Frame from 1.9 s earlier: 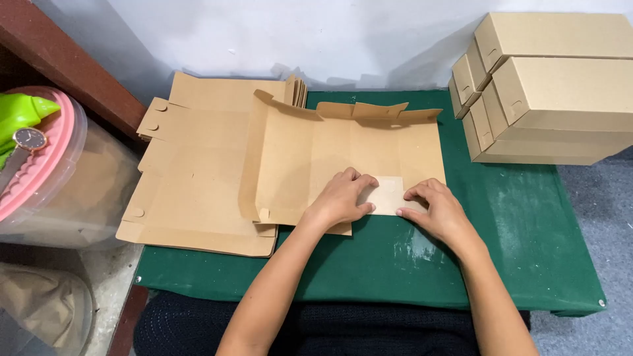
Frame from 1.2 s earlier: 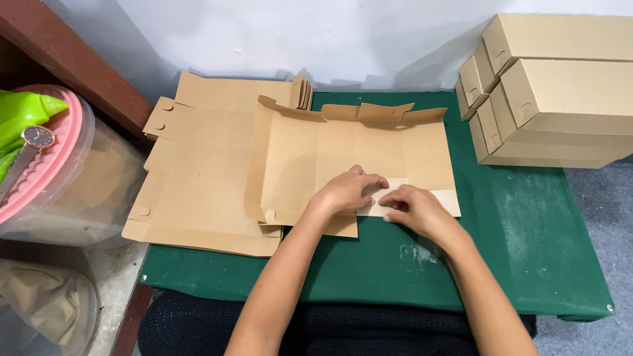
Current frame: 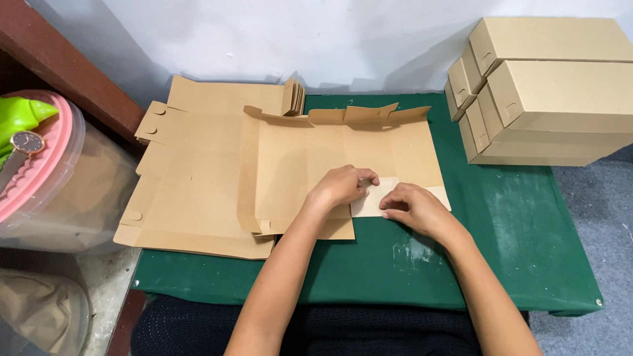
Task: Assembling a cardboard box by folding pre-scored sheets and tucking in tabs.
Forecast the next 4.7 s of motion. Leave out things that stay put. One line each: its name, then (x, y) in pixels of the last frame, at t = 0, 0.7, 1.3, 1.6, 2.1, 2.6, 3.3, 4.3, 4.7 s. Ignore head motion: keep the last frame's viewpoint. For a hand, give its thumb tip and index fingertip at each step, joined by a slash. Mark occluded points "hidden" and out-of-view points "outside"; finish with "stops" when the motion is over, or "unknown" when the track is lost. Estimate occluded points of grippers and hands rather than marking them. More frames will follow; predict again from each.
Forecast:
left hand: (365, 194)/(374, 185) (363, 199)/(375, 186) (364, 196)/(376, 185) (364, 199)/(376, 186) (366, 199)/(377, 187) (366, 201)/(376, 191) (332, 200)/(343, 190) (339, 196)/(359, 195) (348, 208)/(351, 195)
right hand: (385, 216)/(381, 209) (391, 216)/(389, 212) (364, 217)/(363, 214) (408, 216)/(406, 213) (371, 221)/(379, 213) (374, 218)/(389, 210) (372, 215)/(367, 210) (363, 217)/(364, 212) (355, 217)/(364, 211)

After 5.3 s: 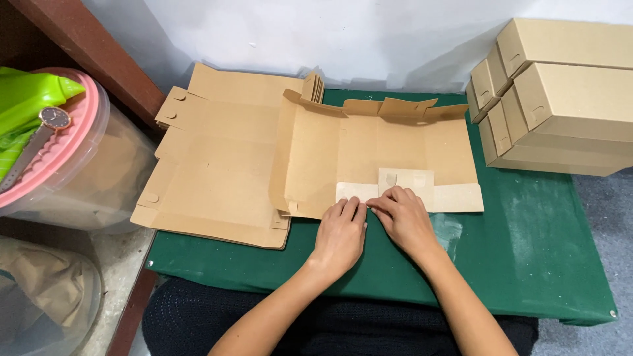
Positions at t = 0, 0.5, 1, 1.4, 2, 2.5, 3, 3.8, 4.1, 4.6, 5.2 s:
left hand: (364, 223)/(363, 204) (352, 221)/(358, 208) (319, 213)/(334, 201) (307, 204)/(310, 199) (296, 189)/(300, 180) (316, 212)/(302, 189) (320, 214)/(319, 193) (304, 196)/(312, 186) (292, 196)/(307, 186) (308, 188)/(311, 185) (311, 190)/(308, 185)
right hand: (374, 209)/(371, 206) (372, 215)/(367, 212) (370, 210)/(370, 208) (371, 209)/(371, 209) (371, 209)/(371, 209) (370, 210)/(370, 209) (342, 209)/(336, 196) (315, 202)/(330, 199) (318, 203)/(335, 203) (301, 201)/(328, 195) (312, 202)/(331, 201)

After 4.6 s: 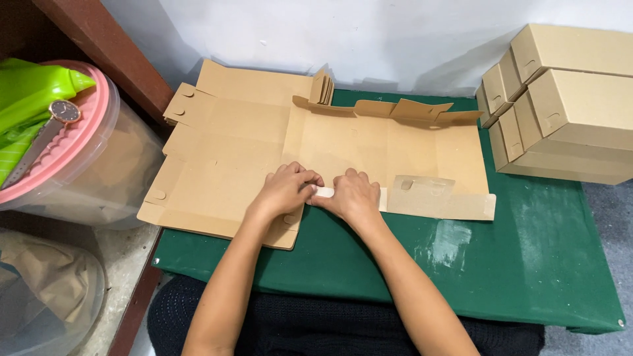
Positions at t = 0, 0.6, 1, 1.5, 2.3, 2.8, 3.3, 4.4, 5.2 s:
brown cardboard box blank: (390, 161) (390, 161) (389, 161) (390, 163) (390, 162) (390, 165) (397, 164) (397, 148) (395, 149)
left hand: (316, 188)/(320, 186) (319, 190)/(316, 185) (301, 196)/(306, 181) (279, 197)/(296, 177) (309, 194)/(301, 167) (303, 191)/(295, 153) (317, 121)/(325, 115) (358, 208)/(368, 189) (334, 192)/(357, 189)
right hand: (309, 201)/(336, 197) (321, 203)/(339, 202) (325, 205)/(340, 202) (336, 204)/(339, 201) (355, 202)/(360, 189) (472, 189)/(478, 193) (428, 233)/(424, 229) (413, 227)/(407, 215) (456, 216)/(428, 204)

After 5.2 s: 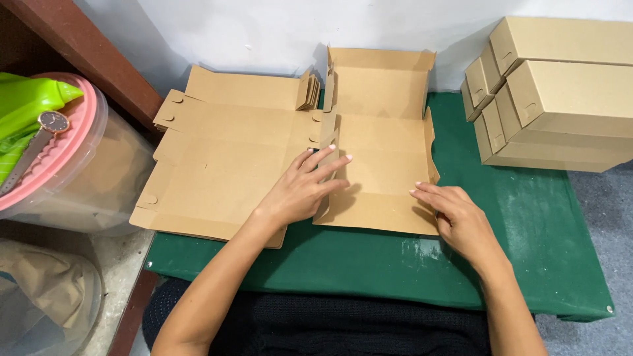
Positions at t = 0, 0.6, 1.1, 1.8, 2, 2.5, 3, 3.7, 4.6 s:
brown cardboard box blank: (379, 144) (376, 144) (375, 144) (379, 134) (380, 135) (389, 138) stops
left hand: (322, 189)/(344, 185) (314, 203)/(306, 184) (321, 218)/(306, 186) (322, 171)/(323, 160) (330, 176)/(327, 165) (334, 172)/(341, 165) (325, 172)/(327, 154) (325, 175)/(323, 154) (335, 175)/(326, 154)
right hand: (441, 208)/(413, 197) (436, 207)/(430, 185) (427, 242)/(439, 182) (437, 187)/(447, 164) (422, 187)/(433, 172) (351, 185)/(359, 177) (341, 181)/(344, 179) stops

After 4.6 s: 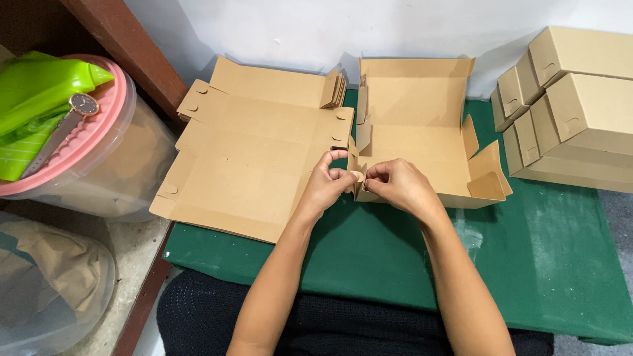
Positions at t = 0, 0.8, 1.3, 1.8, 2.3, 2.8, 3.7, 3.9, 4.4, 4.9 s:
left hand: (357, 178)/(348, 156) (355, 178)/(349, 154) (356, 180)/(350, 155) (354, 174)/(357, 158) (354, 172)/(357, 156) (357, 170)/(353, 169) (353, 161)/(349, 160) (362, 164)/(358, 138) (501, 210)/(506, 185) (492, 189)/(500, 176)
right hand: (366, 183)/(364, 183) (364, 184)/(366, 185) (364, 187)/(364, 185) (366, 184)/(364, 181) (365, 176)/(362, 182) (369, 174)/(368, 182) (473, 159)/(471, 154) (509, 165)/(519, 163) (486, 171)/(485, 178) (483, 185)/(477, 188)

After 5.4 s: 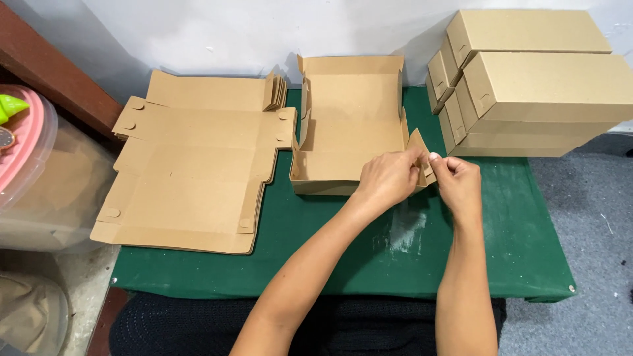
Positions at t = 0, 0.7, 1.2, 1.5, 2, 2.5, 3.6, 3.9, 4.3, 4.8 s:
right hand: (434, 162)/(430, 175) (431, 169)/(426, 175) (424, 168)/(423, 177) (423, 171)/(424, 179) (417, 173)/(425, 183) (419, 169)/(419, 176) (418, 173)/(419, 180) (421, 179)/(420, 181) (419, 176)/(425, 178) (417, 167)/(424, 180)

